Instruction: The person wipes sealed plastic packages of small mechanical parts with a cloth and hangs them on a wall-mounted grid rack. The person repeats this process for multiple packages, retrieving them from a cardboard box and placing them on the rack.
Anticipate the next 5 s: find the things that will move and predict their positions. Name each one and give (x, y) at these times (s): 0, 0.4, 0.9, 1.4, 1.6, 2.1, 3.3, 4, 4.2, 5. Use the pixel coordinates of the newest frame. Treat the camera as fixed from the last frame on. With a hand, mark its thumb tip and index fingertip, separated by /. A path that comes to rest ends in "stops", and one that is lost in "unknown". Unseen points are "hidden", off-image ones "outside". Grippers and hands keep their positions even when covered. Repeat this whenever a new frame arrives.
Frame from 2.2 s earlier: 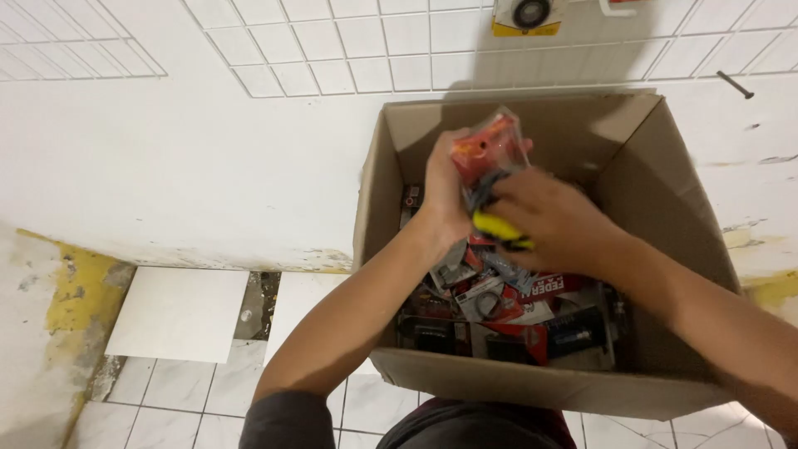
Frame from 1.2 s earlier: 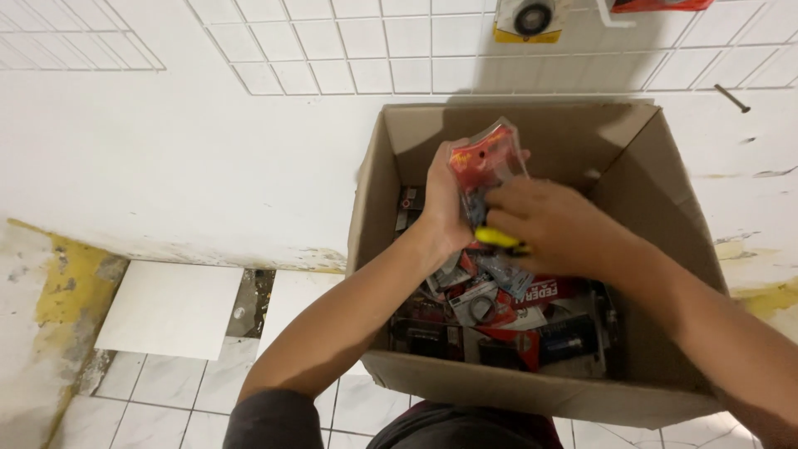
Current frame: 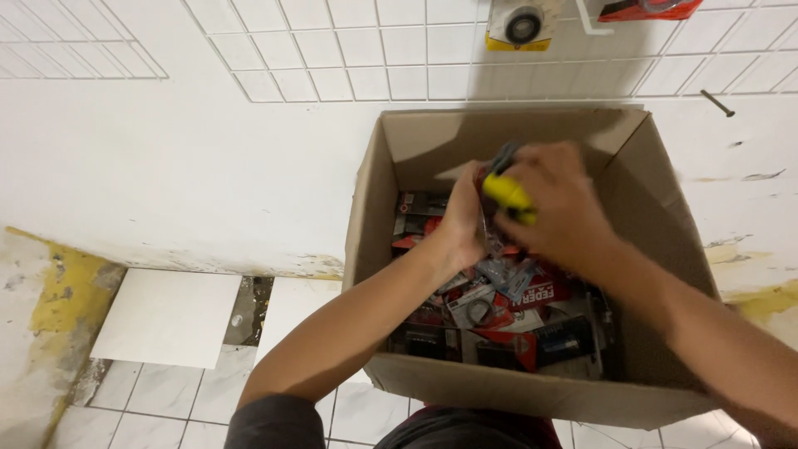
red blister pack of pink rollers: (490, 215) (490, 210) (509, 167) (518, 163) (506, 205) (499, 202) (497, 191) (474, 164) (478, 165) (483, 179)
grey and yellow cloth: (505, 185) (511, 175) (493, 206) (495, 204) (534, 159) (505, 215) (529, 179) (507, 193) (504, 212) (510, 207)
left hand: (491, 161)/(514, 178) (490, 160)/(513, 175) (487, 165)/(510, 177) (492, 161)/(517, 173) (495, 161)/(513, 174) (495, 162)/(512, 182) (480, 145)/(515, 158) (437, 135)/(496, 118) (434, 137)/(493, 121) (459, 160)/(507, 154)
right hand: (492, 210)/(510, 177) (493, 195)/(514, 166) (475, 231)/(491, 202) (479, 229)/(486, 201) (521, 171)/(535, 151) (490, 241)/(499, 207) (512, 203)/(531, 174) (496, 217)/(506, 195) (492, 245)/(501, 212) (491, 229)/(507, 198)

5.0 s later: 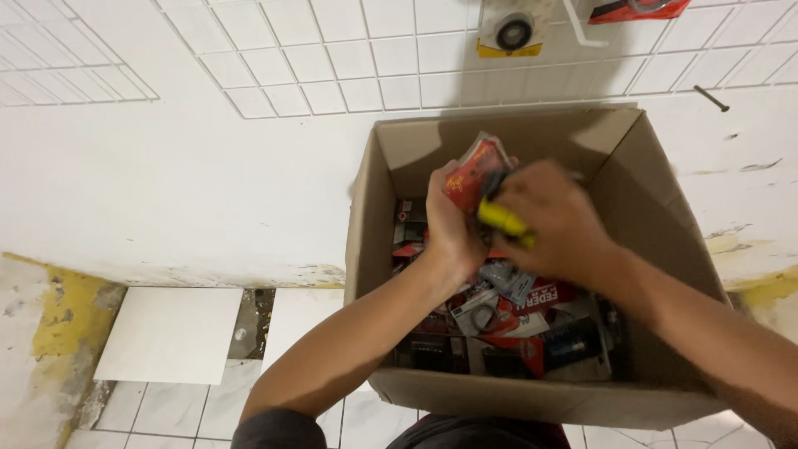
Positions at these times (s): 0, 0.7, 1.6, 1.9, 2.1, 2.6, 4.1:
red blister pack of pink rollers: (474, 181) (497, 207) (501, 215) (492, 220) (510, 177) (500, 187) (494, 213)
grey and yellow cloth: (501, 210) (527, 171) (533, 177) (516, 188) (503, 220) (495, 227) (504, 212)
left hand: (448, 164)/(496, 155) (480, 171)/(510, 175) (494, 164)/(517, 178) (488, 174)/(506, 187) (488, 176)/(509, 190) (488, 172)/(512, 188) (495, 160)/(532, 182)
right hand: (484, 232)/(498, 201) (517, 187)/(527, 163) (516, 193)/(525, 169) (501, 208)/(512, 182) (487, 243)/(491, 211) (485, 254)/(481, 224) (492, 239)/(497, 204)

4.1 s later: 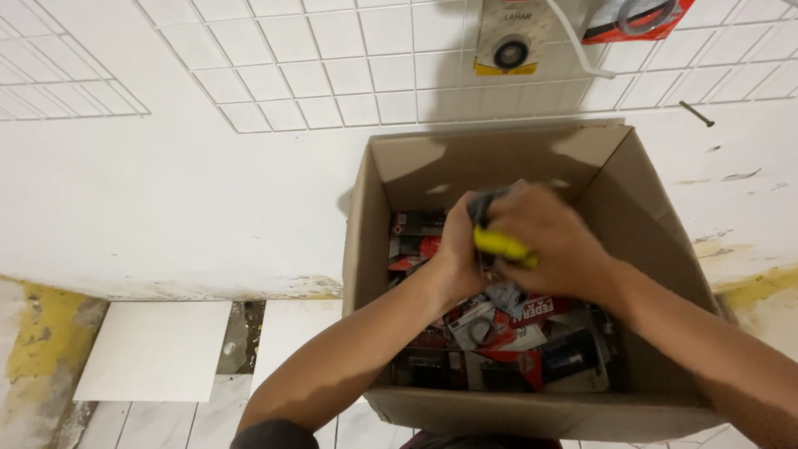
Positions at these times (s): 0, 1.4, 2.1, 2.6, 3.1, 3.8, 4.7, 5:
red blister pack of pink rollers: (486, 231) (476, 193) (500, 176) (477, 191) (483, 198) (497, 201) (494, 209) (495, 201)
grey and yellow cloth: (496, 231) (491, 246) (590, 147) (496, 176) (484, 179) (516, 140) (517, 156) (521, 144)
left hand: (486, 180)/(523, 200) (456, 172)/(500, 167) (468, 159)/(474, 172) (454, 156)/(468, 133) (452, 155)/(497, 164) (453, 150)/(511, 151) (461, 155)/(509, 168) (453, 155)/(503, 157)
right hand: (484, 258)/(489, 224) (485, 270)/(475, 237) (636, 114)/(606, 110) (497, 219)/(489, 158) (500, 215)/(472, 181) (529, 178)/(509, 148) (534, 199)/(512, 170) (535, 184)/(517, 154)

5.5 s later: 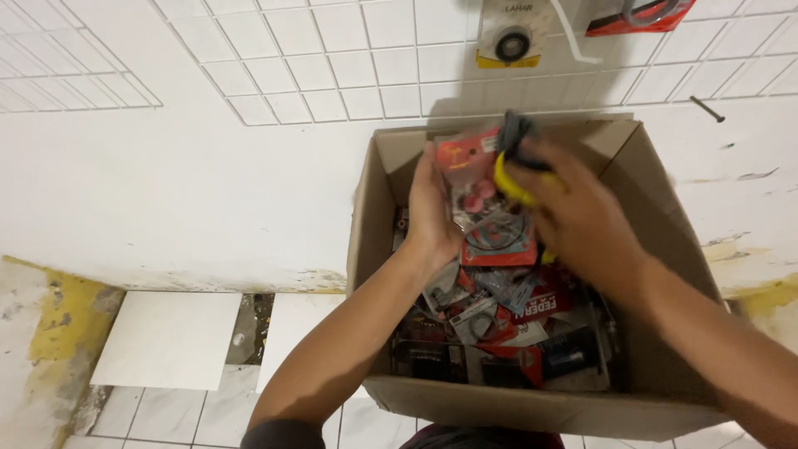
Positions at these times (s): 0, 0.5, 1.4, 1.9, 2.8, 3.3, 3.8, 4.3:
red blister pack of pink rollers: (474, 181) (467, 160) (773, 45) outside outside outside outside outside
grey and yellow cloth: (517, 160) (517, 188) (584, 312) stops
left hand: (429, 143)/(482, 146) (425, 125)/(453, 120) (701, 104)/outside outside outside outside outside outside
right hand: (535, 210)/(509, 169) (514, 208)/(512, 189) (666, 186)/(637, 120) outside outside outside outside outside

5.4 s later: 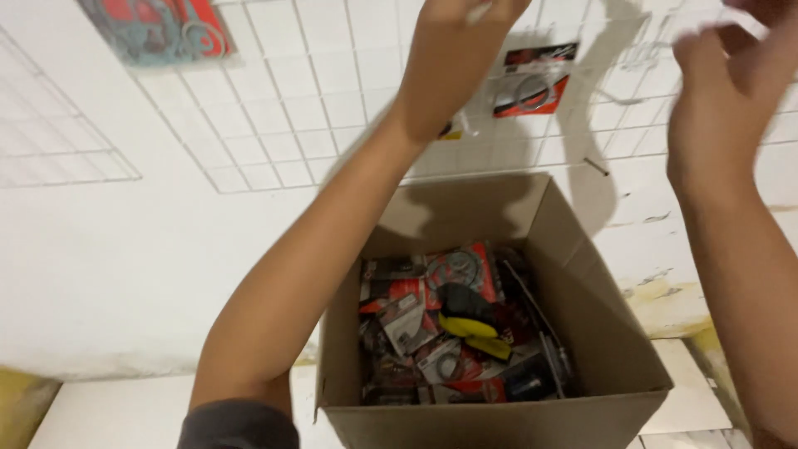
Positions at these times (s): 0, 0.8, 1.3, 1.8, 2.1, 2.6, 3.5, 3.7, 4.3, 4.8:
grey and yellow cloth: (471, 319) (474, 364) (504, 332) (490, 313) (465, 276) (483, 306) (438, 241) (424, 255) (437, 232) (401, 261)
red blister pack of dark rollers: hidden hidden hidden hidden hidden (430, 305) (429, 251) (421, 253) (426, 265) (427, 254)
left hand: outside (444, 295)/(434, 273) (447, 345)/(443, 343) (453, 374)/(452, 355) (454, 320)/(445, 314) (435, 301)/(427, 285) (418, 279)/(416, 237) (380, 231)/(429, 235) (394, 233)/(435, 234) (398, 231)/(425, 217)
right hand: (692, 49)/outside (460, 369)/(438, 326) (494, 305)/(477, 280) (489, 297)/(471, 264) (487, 264)/(465, 234) (469, 324)/(497, 286) (471, 256)/(444, 227) (439, 285)/(426, 243) (467, 242)/(443, 231) (426, 284)/(408, 278)

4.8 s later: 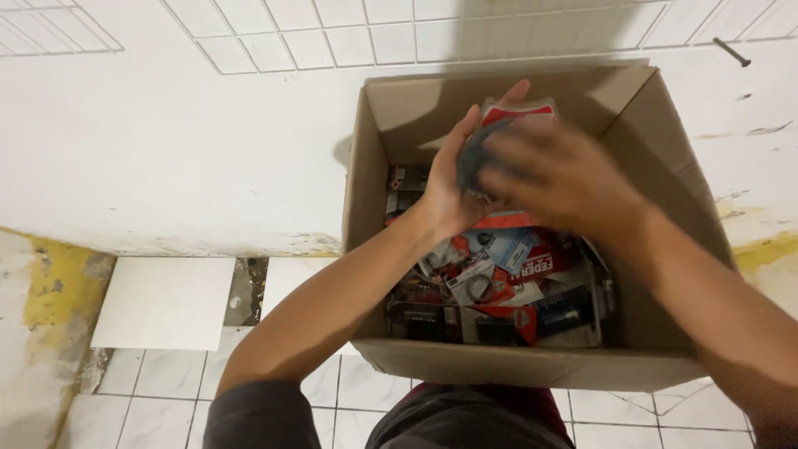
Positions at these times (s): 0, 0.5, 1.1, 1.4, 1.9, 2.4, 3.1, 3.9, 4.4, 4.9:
grey and yellow cloth: (486, 156) (484, 155) (537, 112) (513, 120) (543, 104) (520, 121) (556, 100) (530, 132) (515, 145) (512, 150)
red blister pack of dark rollers: (514, 143) (511, 146) (510, 170) (507, 170) (508, 163) (513, 171) (509, 157) (468, 129) (454, 124) (470, 131)
left hand: (478, 109)/(519, 89) (472, 109)/(519, 86) (478, 117)/(542, 128) (475, 116)/(535, 119) (470, 113)/(530, 120) (471, 114)/(539, 124) (469, 112)/(536, 126) (414, 92)/(483, 96) (389, 96)/(464, 87) (416, 101)/(482, 105)
right hand: (506, 184)/(485, 174) (503, 175)/(479, 171) (561, 135)/(540, 109) (548, 137)/(522, 118) (553, 128)/(537, 111) (544, 128)/(522, 130) (583, 124)/(555, 98) (545, 155)/(527, 130) (532, 167)/(515, 144) (537, 173)/(512, 146)

